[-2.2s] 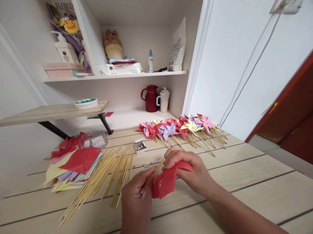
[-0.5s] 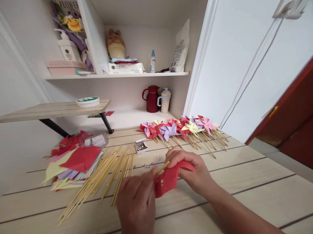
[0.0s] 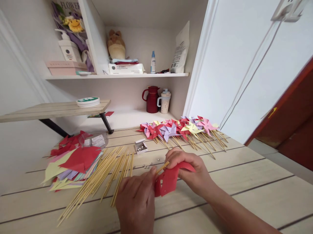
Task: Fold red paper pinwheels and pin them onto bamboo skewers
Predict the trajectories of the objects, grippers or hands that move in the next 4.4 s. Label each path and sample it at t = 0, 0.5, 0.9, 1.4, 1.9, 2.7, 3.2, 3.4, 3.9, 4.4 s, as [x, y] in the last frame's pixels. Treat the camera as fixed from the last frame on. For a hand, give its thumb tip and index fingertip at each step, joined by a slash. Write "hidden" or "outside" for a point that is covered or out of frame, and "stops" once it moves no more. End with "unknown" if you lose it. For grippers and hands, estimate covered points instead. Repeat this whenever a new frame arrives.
red paper pinwheel: [169, 177] [169, 178] [169, 178] [170, 176] [167, 171] [172, 179] [170, 181] [170, 180] [170, 179] [169, 178]
right hand: [168, 170]/[169, 169] [168, 170]/[168, 170] [168, 170]/[168, 169] [168, 169]/[169, 168] [169, 167]/[172, 157] [179, 174]/[176, 172] [177, 174]/[171, 173] stops

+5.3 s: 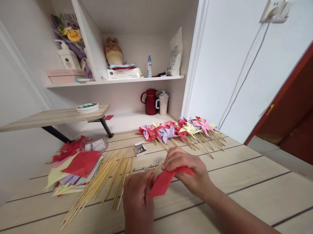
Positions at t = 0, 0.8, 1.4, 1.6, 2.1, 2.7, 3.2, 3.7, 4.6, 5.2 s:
red paper pinwheel: [165, 179] [164, 178] [164, 178] [164, 178] [165, 179] [161, 174] [162, 179] [168, 185] [157, 166] [160, 159]
bamboo skewer: [157, 169] [157, 170] [157, 170] [157, 170] [157, 171] hidden hidden [160, 179] hidden hidden
left hand: [149, 180]/[156, 175] [148, 177]/[153, 173] [149, 177]/[155, 173] [147, 177]/[154, 173] [143, 180]/[151, 172] [142, 181]/[149, 181] [142, 188]/[150, 188] [142, 189]/[153, 182] [147, 173]/[154, 171] [159, 175]/[163, 178]
right hand: [172, 173]/[167, 172] [168, 172]/[166, 172] [168, 172]/[165, 172] [167, 173]/[165, 173] [165, 171]/[166, 172] [164, 171]/[161, 163] [167, 172]/[162, 172] [171, 172]/[164, 172] [160, 163]/[166, 167] [176, 141]/[168, 141]

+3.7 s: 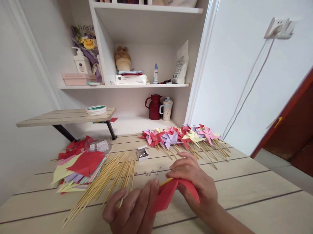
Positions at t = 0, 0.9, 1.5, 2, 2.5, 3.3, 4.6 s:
red paper pinwheel: [171, 190] [160, 171] [163, 165] [144, 158] [144, 158] [139, 157] [146, 151]
bamboo skewer: [163, 184] hidden hidden [146, 186] [145, 189] [146, 179] [152, 173]
left hand: [145, 192]/[156, 186] [150, 177]/[156, 176] [161, 180]/[165, 183] [147, 172]/[151, 171] [146, 173]/[149, 175] [148, 172]/[147, 181] [134, 167]/[137, 164]
right hand: [174, 178]/[167, 176] [163, 168]/[168, 173] [180, 147]/[171, 147] [158, 167]/[158, 170] [147, 190]/[148, 179] [145, 191]/[148, 186] [150, 181]/[156, 181]

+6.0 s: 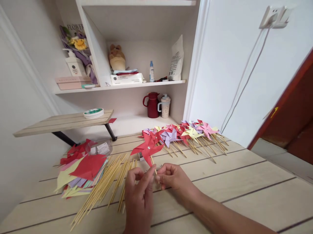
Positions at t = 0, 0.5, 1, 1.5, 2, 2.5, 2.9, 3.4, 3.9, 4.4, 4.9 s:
red paper pinwheel: [149, 148] [149, 146] [161, 133] [157, 135] [156, 134] [158, 131] [171, 130] [171, 126] [166, 125] [160, 127] [160, 123]
bamboo skewer: [154, 166] [155, 165] [165, 149] [167, 148] [159, 146] [164, 146] [174, 143] [174, 139] [168, 137] [161, 140] [162, 137]
left hand: [150, 179]/[155, 167] [147, 174]/[148, 166] [150, 181]/[153, 171] [155, 181]/[159, 174] [160, 186]/[168, 186] [166, 192]/[173, 198] [165, 193]/[173, 197] [165, 193]/[172, 195] [165, 195]/[171, 196] stops
right hand: [154, 178]/[160, 177] [154, 176]/[159, 174] [165, 155]/[169, 157] [169, 147]/[173, 148] [159, 146]/[159, 145] [163, 146]/[167, 147] [174, 146]/[177, 147] [172, 145]/[176, 146] [166, 142]/[171, 144] [160, 146]/[163, 148] [161, 144]/[165, 145]

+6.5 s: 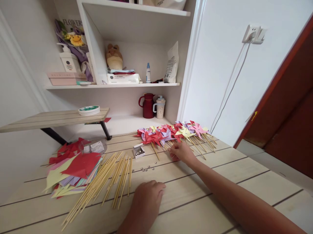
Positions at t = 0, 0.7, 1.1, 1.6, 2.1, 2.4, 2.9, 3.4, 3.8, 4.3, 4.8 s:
red paper square with slits: [82, 165] [82, 165] [82, 165] [82, 165] [89, 164] [83, 164] [57, 163] [106, 159] [144, 153] [154, 161] [153, 162]
left hand: [160, 192]/[167, 190] [159, 187]/[165, 190] [143, 173]/[148, 168] [110, 161]/[113, 151] [91, 170]/[85, 159] [82, 170]/[80, 168] [64, 168]/[69, 164] [95, 157]/[103, 159] [140, 148]/[141, 149] [149, 158]/[153, 154] [152, 161]/[153, 158]
right hand: [167, 151]/[171, 154] [162, 161]/[166, 166] [163, 162]/[165, 166] [163, 161]/[165, 166] [162, 162]/[164, 167] [162, 163]/[165, 169] [167, 156]/[169, 161] [164, 146]/[162, 147] [156, 150]/[152, 142] [158, 154]/[159, 150] [158, 156]/[158, 144]

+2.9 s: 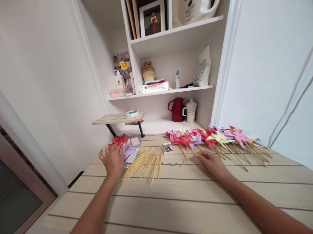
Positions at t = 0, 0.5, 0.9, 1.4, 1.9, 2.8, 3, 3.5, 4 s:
red paper square with slits: [116, 144] [145, 146] [172, 147] [181, 154] [180, 156] [174, 153] [170, 149] [177, 155] [183, 159]
left hand: [121, 147]/[122, 146] [139, 141]/[143, 145] [169, 142]/[170, 144] [177, 151]/[180, 149] [179, 154]/[180, 153] [169, 149]/[171, 148] [164, 147]/[167, 145] [172, 151]/[174, 150] [176, 153]/[179, 153]
right hand: [195, 155]/[197, 161] [190, 143]/[190, 145] [183, 145]/[179, 140] [185, 149]/[186, 147] [184, 150]/[185, 142] [181, 160]/[178, 158] [181, 156]/[179, 153] [184, 151]/[184, 140] [184, 154]/[185, 149]

